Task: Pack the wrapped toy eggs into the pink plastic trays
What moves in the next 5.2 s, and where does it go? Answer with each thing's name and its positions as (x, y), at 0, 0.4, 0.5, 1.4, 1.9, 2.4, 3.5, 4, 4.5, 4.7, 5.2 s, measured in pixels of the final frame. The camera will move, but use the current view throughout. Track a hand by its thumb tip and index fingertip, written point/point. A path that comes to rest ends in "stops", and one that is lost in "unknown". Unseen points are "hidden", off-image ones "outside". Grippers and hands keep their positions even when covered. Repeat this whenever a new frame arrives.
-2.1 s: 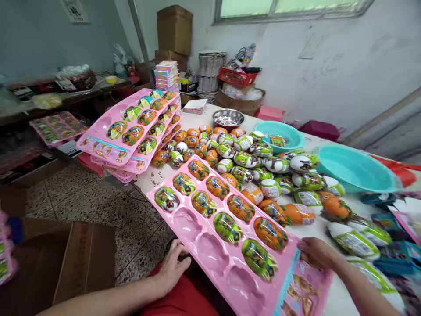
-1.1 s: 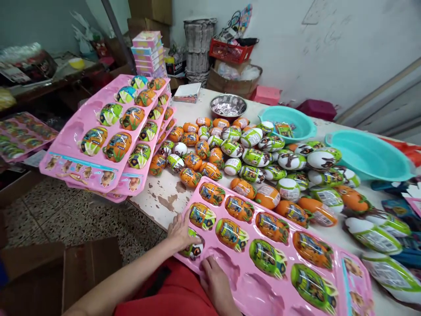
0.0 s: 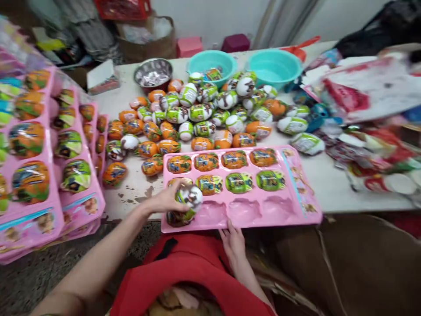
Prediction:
green and white toy egg: (189, 197) (216, 214) (217, 217) (218, 208) (215, 212) stops
green and white toy egg: (115, 150) (115, 150) (115, 150) (115, 150) (115, 150) (139, 119) (249, 210) (255, 212) (253, 208) stops
green and white toy egg: (234, 124) (234, 124) (234, 124) (234, 124) (234, 124) (234, 124) (234, 124) (234, 124) (244, 117) (288, 191) (301, 202)
left hand: (189, 205)/(189, 185) (221, 206)/(224, 199) (229, 207)/(234, 199) (231, 205)/(236, 196) (167, 154)/(163, 149) (152, 122)/(138, 114) (255, 221)/(262, 209) (264, 222)/(273, 200) (255, 120)/(244, 108) (285, 197)/(301, 188) (312, 216)/(321, 203)
right hand: (228, 220)/(232, 223) (230, 219)/(230, 221) (230, 218)/(229, 220) (199, 218)/(198, 220) unknown

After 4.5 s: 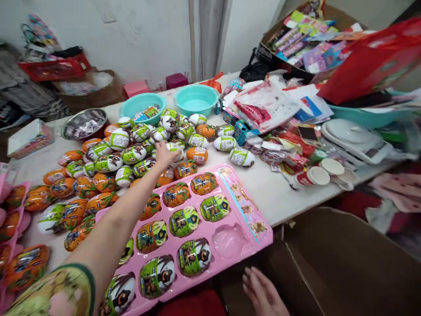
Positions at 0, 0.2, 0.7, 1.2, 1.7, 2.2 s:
green and white toy egg: (174, 151) (215, 229) (235, 233) (233, 235) (232, 231) (218, 247)
left hand: (180, 153)/(168, 144) (208, 241)/(210, 232) (244, 250)/(247, 231) (243, 257)/(246, 239) (249, 248)/(250, 234) (127, 244)/(114, 228)
right hand: (253, 276)/(250, 270) (251, 237)/(234, 225) (262, 254)/(260, 250) (255, 251)/(251, 249) (217, 257)/(216, 266) (222, 226)/(236, 206)

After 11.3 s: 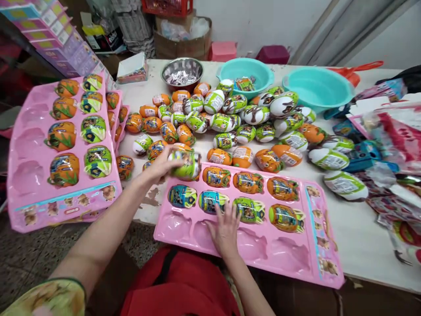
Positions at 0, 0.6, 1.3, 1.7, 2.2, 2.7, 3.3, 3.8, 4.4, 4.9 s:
green and white toy egg: (185, 164) (171, 227) (174, 221) (175, 225) (179, 225) (178, 224) (181, 229) (184, 221) stops
green and white toy egg: (202, 144) (202, 144) (202, 144) (202, 144) (202, 144) (202, 144) (202, 144) (209, 138) (223, 233) (221, 236)
left hand: (186, 164)/(183, 154) (167, 227)/(169, 210) (171, 227)/(167, 213) (173, 225)/(169, 218) (171, 238)/(180, 215) (173, 231)/(171, 214) (182, 219)/(182, 194) (218, 145)/(210, 133) (227, 249)/(235, 237) (221, 259)/(234, 241)
right hand: (210, 220)/(215, 206) (180, 237)/(178, 219) (177, 231)/(179, 214) (176, 233)/(176, 214) (180, 251)/(179, 250) (163, 239)/(166, 235) (170, 247)/(165, 246) unknown

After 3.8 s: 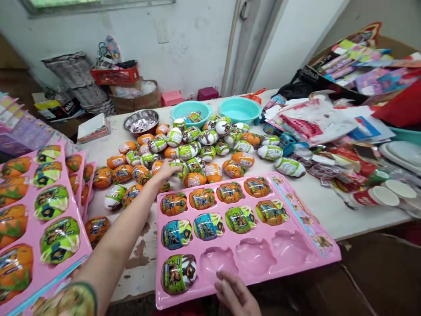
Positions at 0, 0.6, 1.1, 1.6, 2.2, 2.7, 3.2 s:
green and white toy egg: (179, 169) (224, 259) (223, 264) (216, 259) stops
green and white toy egg: (189, 151) (189, 151) (189, 151) (192, 148) (251, 248) (252, 254) (247, 257)
left hand: (186, 173)/(177, 165) (231, 275)/(234, 256) (230, 291)/(234, 261) (190, 155)/(192, 139) (272, 269)/(273, 256) (280, 257)/(283, 241) (197, 163)/(192, 151)

